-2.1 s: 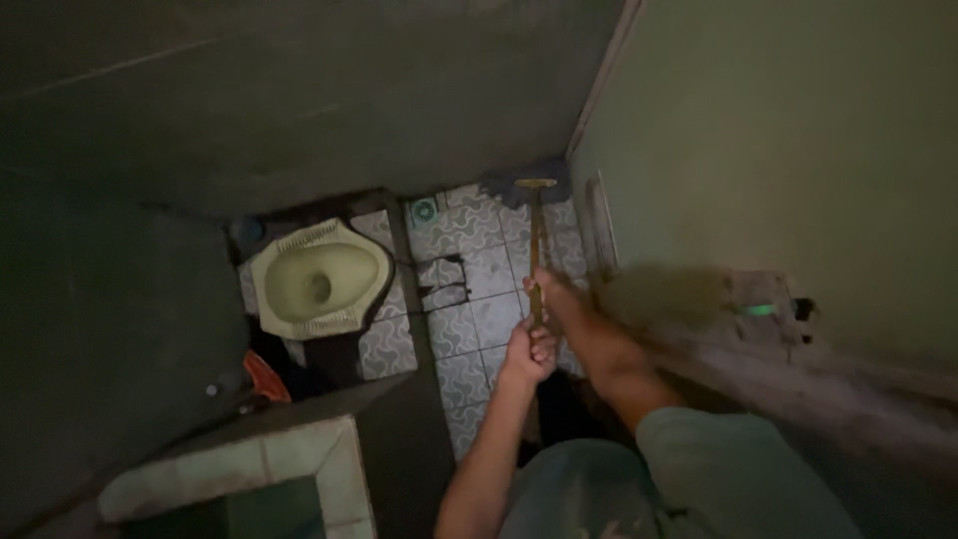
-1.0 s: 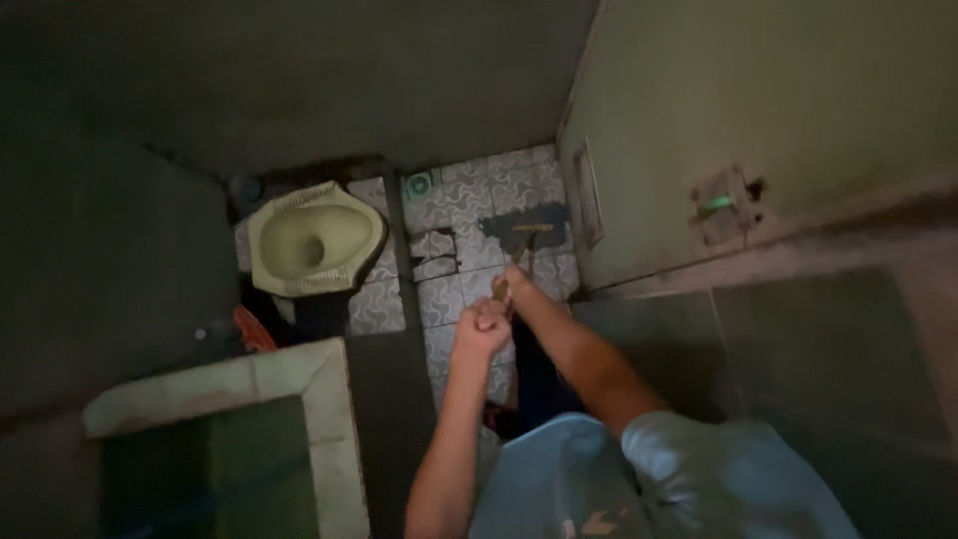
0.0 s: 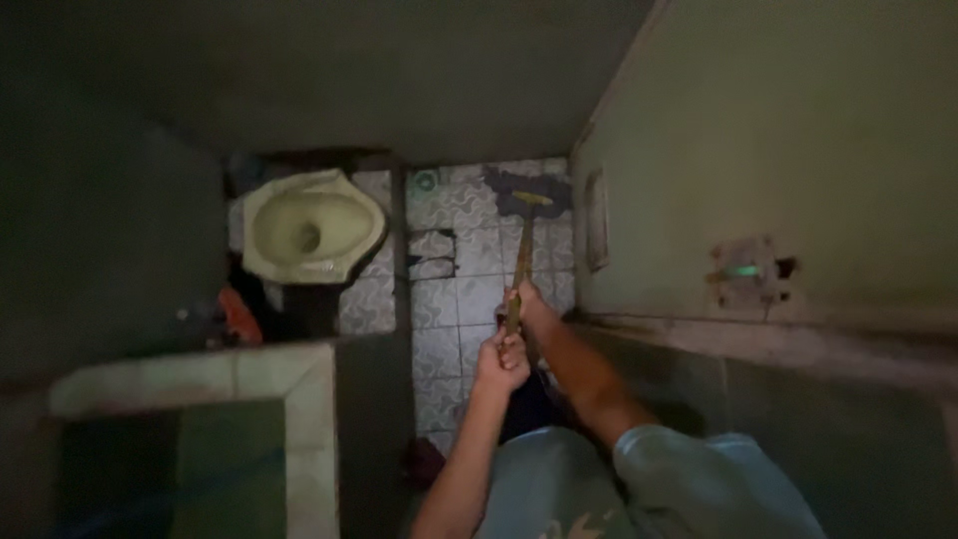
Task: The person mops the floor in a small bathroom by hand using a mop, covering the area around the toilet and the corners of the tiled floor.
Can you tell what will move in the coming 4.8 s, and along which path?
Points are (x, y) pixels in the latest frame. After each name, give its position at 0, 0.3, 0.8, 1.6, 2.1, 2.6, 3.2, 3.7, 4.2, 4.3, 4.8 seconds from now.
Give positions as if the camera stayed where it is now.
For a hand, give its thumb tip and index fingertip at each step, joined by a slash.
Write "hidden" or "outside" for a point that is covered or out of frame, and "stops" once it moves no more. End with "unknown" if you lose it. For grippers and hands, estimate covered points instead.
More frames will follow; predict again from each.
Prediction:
mop with yellowish handle and gray head: (525, 243) (513, 288) (498, 276) (492, 201) (503, 266) (506, 276) (517, 208) (513, 242) (510, 286) (513, 279) (512, 202)
left hand: (502, 327)/(509, 329) (487, 352)/(486, 351) (464, 338)/(463, 342) (499, 276)/(505, 278) (498, 316)/(499, 320) (483, 325)/(482, 326) (514, 285)/(520, 289) (505, 311)/(513, 316) (504, 350)/(504, 357) (497, 349)/(499, 355) (507, 284)/(515, 287)
right hand: (516, 273)/(508, 284) (496, 296)/(492, 310) (484, 285)/(474, 300) (487, 224)/(487, 234) (488, 280)/(490, 291) (487, 278)/(489, 286) (505, 233)/(507, 245) (502, 257)/(503, 274) (493, 295)/(498, 313) (492, 294)/(495, 311) (503, 234)/(503, 244)

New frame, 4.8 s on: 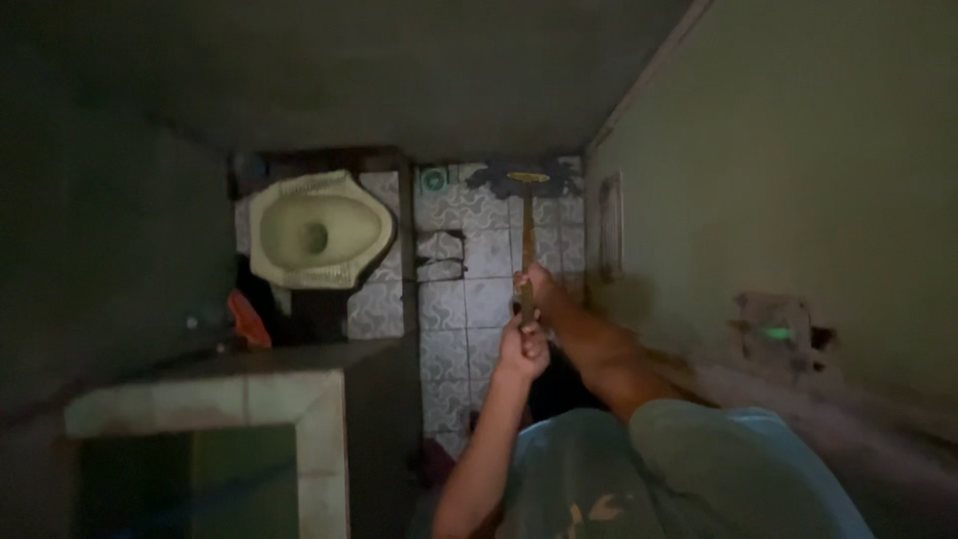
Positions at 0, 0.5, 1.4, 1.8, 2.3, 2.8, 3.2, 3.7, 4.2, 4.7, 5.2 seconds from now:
mop with yellowish handle and gray head: (528, 226) (523, 254) (509, 308) (520, 270) (526, 250) (517, 302) (509, 273) (512, 230) (511, 278) (508, 275) (517, 276)
left hand: (522, 313)/(531, 317) (513, 339)/(518, 344) (496, 355)/(496, 362) (512, 334)/(514, 345) (513, 327)/(522, 328) (501, 363)/(499, 369) (480, 333)/(485, 324) (517, 288)/(517, 304) (499, 334)/(496, 340) (497, 362)/(504, 371) (498, 346)/(505, 346)
right hand: (519, 258)/(518, 270) (508, 277)/(508, 293) (489, 319)/(489, 328) (502, 284)/(505, 300) (505, 276)/(509, 288) (502, 318)/(501, 332) (488, 289)/(484, 294) (504, 241)/(504, 257) (493, 287)/(496, 304) stops

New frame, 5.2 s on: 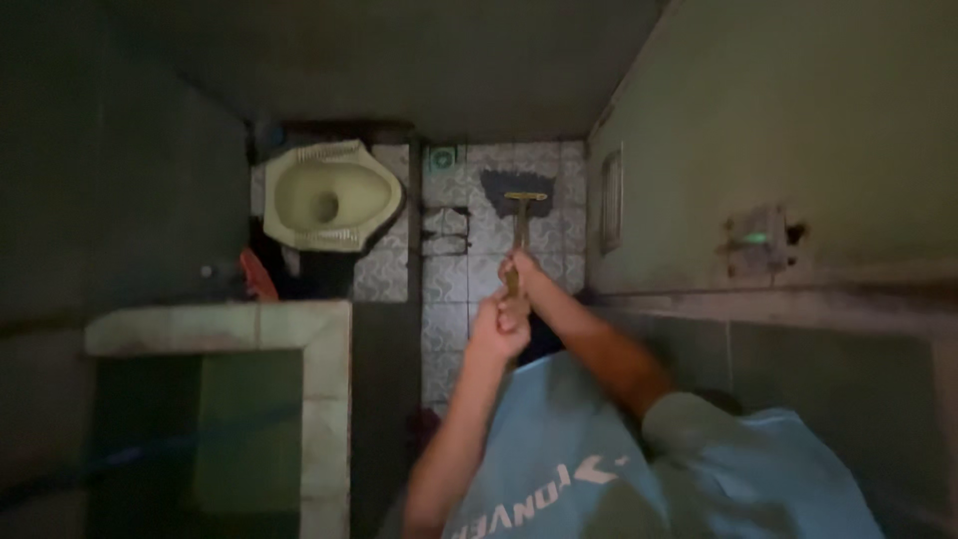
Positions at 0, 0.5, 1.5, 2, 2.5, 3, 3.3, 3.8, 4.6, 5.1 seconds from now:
mop with yellowish handle and gray head: (522, 225) (527, 192) (529, 232) (539, 184) (539, 233) (542, 200) (546, 198) (537, 223) (540, 190) (550, 232)
left hand: (504, 290)/(511, 288) (523, 258)/(532, 264) (514, 284)/(513, 293) (530, 251)/(537, 254) (518, 294)/(519, 297) (526, 268)/(533, 272) (520, 280)/(531, 280) (497, 310)/(501, 315) (518, 266)/(528, 264) (520, 309)/(529, 310)
right hand: (498, 244)/(505, 250) (510, 212)/(514, 220) (504, 250)/(510, 255) (525, 209)/(528, 217) (523, 245)/(521, 256) (522, 227)/(523, 233) (526, 232)/(525, 240) (522, 251)/(515, 262) (529, 218)/(524, 226) (524, 256)/(525, 268)

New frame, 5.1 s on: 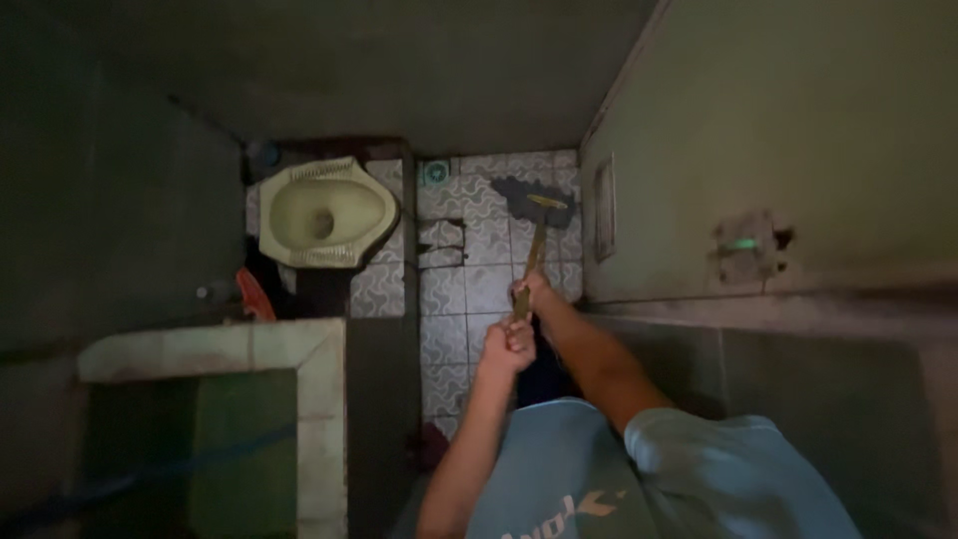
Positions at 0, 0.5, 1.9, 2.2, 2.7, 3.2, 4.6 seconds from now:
mop with yellowish handle and gray head: (539, 237) (538, 229) (537, 260) (539, 253) (536, 197) (528, 219) (499, 179)
left hand: (512, 314)/(522, 315) (511, 300)/(519, 295) (504, 317)/(515, 316) (503, 311)/(503, 316) (517, 271)/(528, 272) (507, 286)/(515, 281) (495, 253)/(505, 250)
right hand: (515, 261)/(516, 273) (518, 246)/(515, 258) (510, 270)/(513, 279) (521, 254)/(510, 279) (518, 225)/(519, 232) (510, 242)/(508, 253) (498, 210)/(494, 217)

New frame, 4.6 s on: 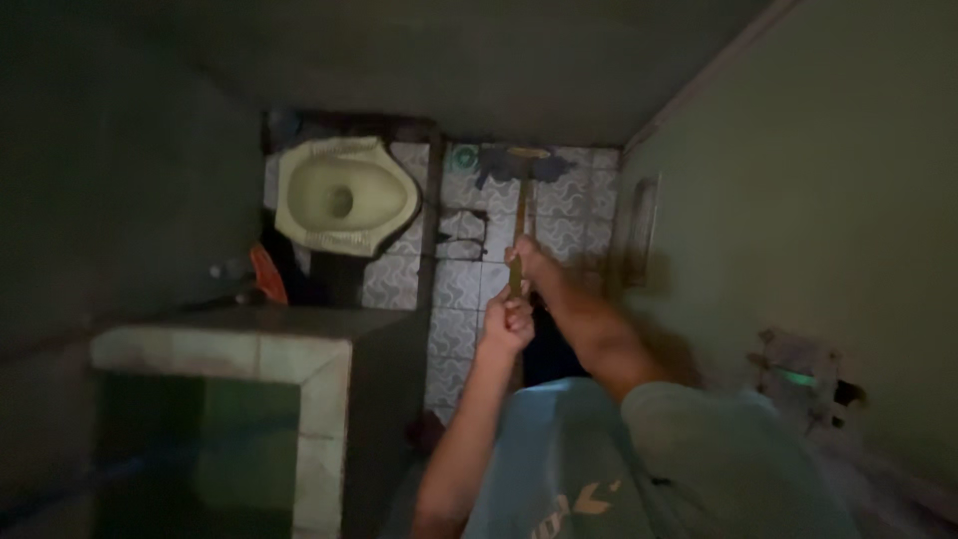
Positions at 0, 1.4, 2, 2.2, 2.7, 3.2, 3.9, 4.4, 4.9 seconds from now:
mop with yellowish handle and gray head: (522, 205) (551, 243) (563, 235) (557, 271) (559, 284) (553, 254) (557, 258) (565, 221) (544, 271)
left hand: (508, 286)/(520, 287) (531, 308)/(535, 313) (544, 301)/(544, 318) (535, 316)/(535, 328) (526, 326)/(528, 324) (518, 313)/(515, 321) (522, 336)/(533, 337) (517, 305)/(531, 306) (497, 347)/(507, 350)
right hand: (517, 236)/(512, 245) (529, 261)/(528, 272) (543, 254)/(545, 267) (532, 281)/(539, 295) (542, 274)/(541, 291) (529, 267)/(528, 277) (539, 276)/(529, 292) (542, 254)/(536, 264) (524, 286)/(514, 303)

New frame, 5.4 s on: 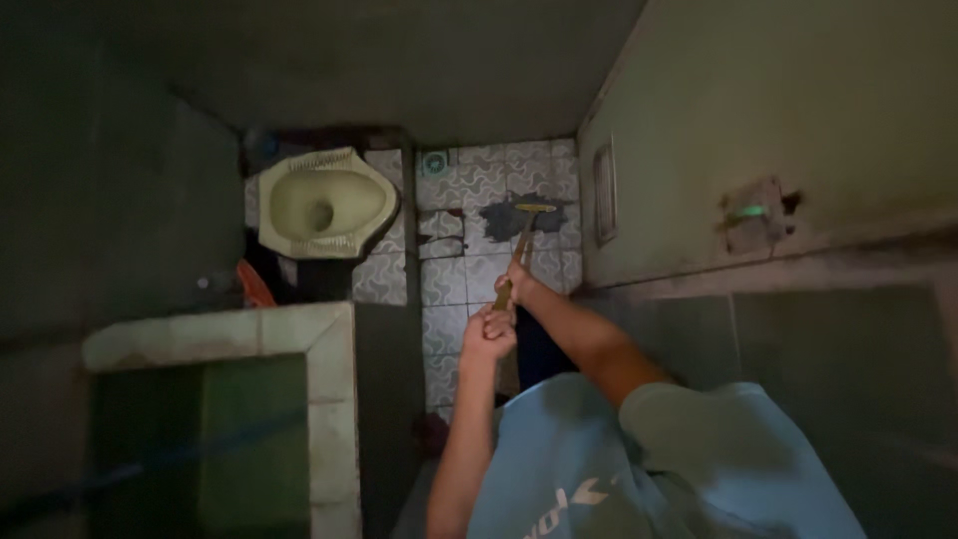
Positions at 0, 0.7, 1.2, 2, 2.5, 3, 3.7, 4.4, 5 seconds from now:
mop with yellowish handle and gray head: (525, 237) (536, 176) (530, 238) (534, 205) (541, 184) (529, 246) (528, 186) (522, 215) (504, 201)
left hand: (495, 301)/(497, 305) (517, 256)/(528, 258) (508, 299)/(510, 300) (510, 276)/(521, 274) (510, 255)/(523, 253) (483, 299)/(475, 306) (511, 275)/(517, 284) (513, 290)/(518, 302) (503, 270)/(508, 271)
right hand: (510, 253)/(501, 266) (520, 215)/(517, 222) (509, 255)/(511, 264) (513, 230)/(513, 239) (517, 211)/(515, 226) (489, 258)/(494, 262) (504, 226)/(510, 231) (511, 250)/(506, 259) (492, 234)/(490, 244)

